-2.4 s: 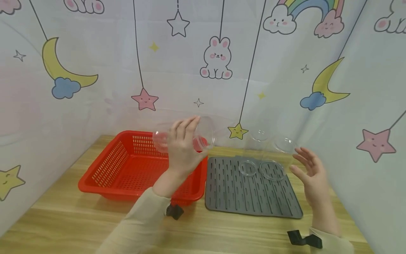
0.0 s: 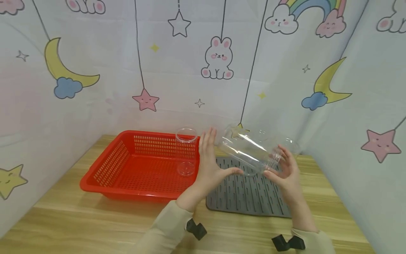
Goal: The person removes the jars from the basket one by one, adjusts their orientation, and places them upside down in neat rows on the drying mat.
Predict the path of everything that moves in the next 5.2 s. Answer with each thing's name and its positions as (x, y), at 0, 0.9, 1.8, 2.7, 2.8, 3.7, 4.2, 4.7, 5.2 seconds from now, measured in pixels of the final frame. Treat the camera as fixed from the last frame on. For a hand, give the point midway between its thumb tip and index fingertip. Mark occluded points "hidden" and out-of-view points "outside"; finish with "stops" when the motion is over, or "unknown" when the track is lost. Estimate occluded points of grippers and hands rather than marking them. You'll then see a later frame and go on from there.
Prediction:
wide clear plastic jar: (249, 150) (244, 151) (242, 150) (235, 140) (236, 139) (229, 144) (231, 149) (231, 152) (231, 153)
left hand: (226, 149) (214, 141) (217, 142) (217, 132) (218, 132) (223, 138) (228, 143) (228, 145) (228, 147)
right hand: (265, 158) (261, 159) (258, 159) (284, 159) (291, 159) (295, 175) (294, 184) (292, 186) (291, 188)

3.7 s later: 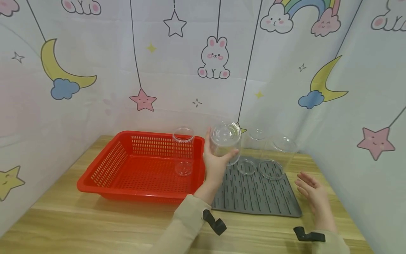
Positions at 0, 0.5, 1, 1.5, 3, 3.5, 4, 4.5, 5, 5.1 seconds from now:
wide clear plastic jar: (226, 143) (228, 148) (228, 151) stops
left hand: (220, 137) (225, 142) (225, 144) (225, 146) (221, 145) (225, 143) (214, 123) (178, 114) (173, 126) (174, 129)
right hand: (292, 173) (292, 182) (290, 185) stops

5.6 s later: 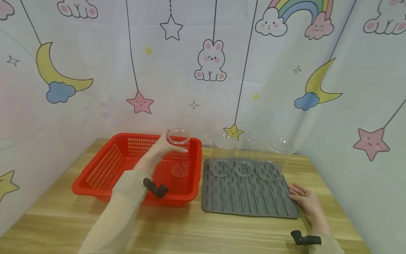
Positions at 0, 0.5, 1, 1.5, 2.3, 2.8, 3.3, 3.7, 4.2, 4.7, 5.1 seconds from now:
tall clear plastic jar: (180, 154) (180, 153) (174, 148) (178, 140) (199, 147) (206, 159) (211, 162) (213, 163) (221, 160) (236, 152) (233, 150)
left hand: (176, 138) (178, 141) (174, 136) (180, 128) (211, 143) (225, 157) (230, 164) (231, 165) (234, 166) (201, 141) (195, 140)
right hand: (286, 188) (286, 188) (287, 187) (290, 173) (270, 158) (250, 162) (239, 166) (236, 168) (243, 165) (255, 161) (254, 161)

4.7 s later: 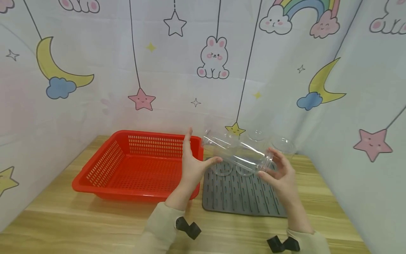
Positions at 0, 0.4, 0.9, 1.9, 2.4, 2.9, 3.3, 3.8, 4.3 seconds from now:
tall clear plastic jar: (239, 151) (236, 149) (232, 149) (229, 151) (234, 152) (239, 146) (250, 149) (264, 159) (274, 164)
left hand: (204, 140) (197, 138) (199, 139) (201, 139) (204, 136) (217, 131) (236, 139) (252, 148) (264, 154)
right hand: (258, 161) (257, 161) (254, 162) (250, 163) (256, 162) (277, 161) (295, 168) (289, 179) (291, 186)

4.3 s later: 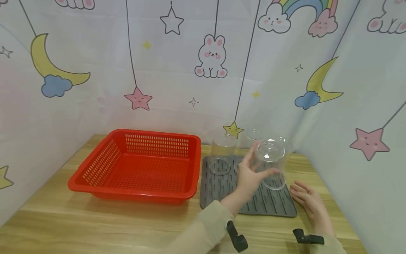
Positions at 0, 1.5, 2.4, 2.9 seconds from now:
tall clear plastic jar: (271, 163) (285, 180) stops
left hand: (262, 153) (283, 167) (285, 163) (284, 162)

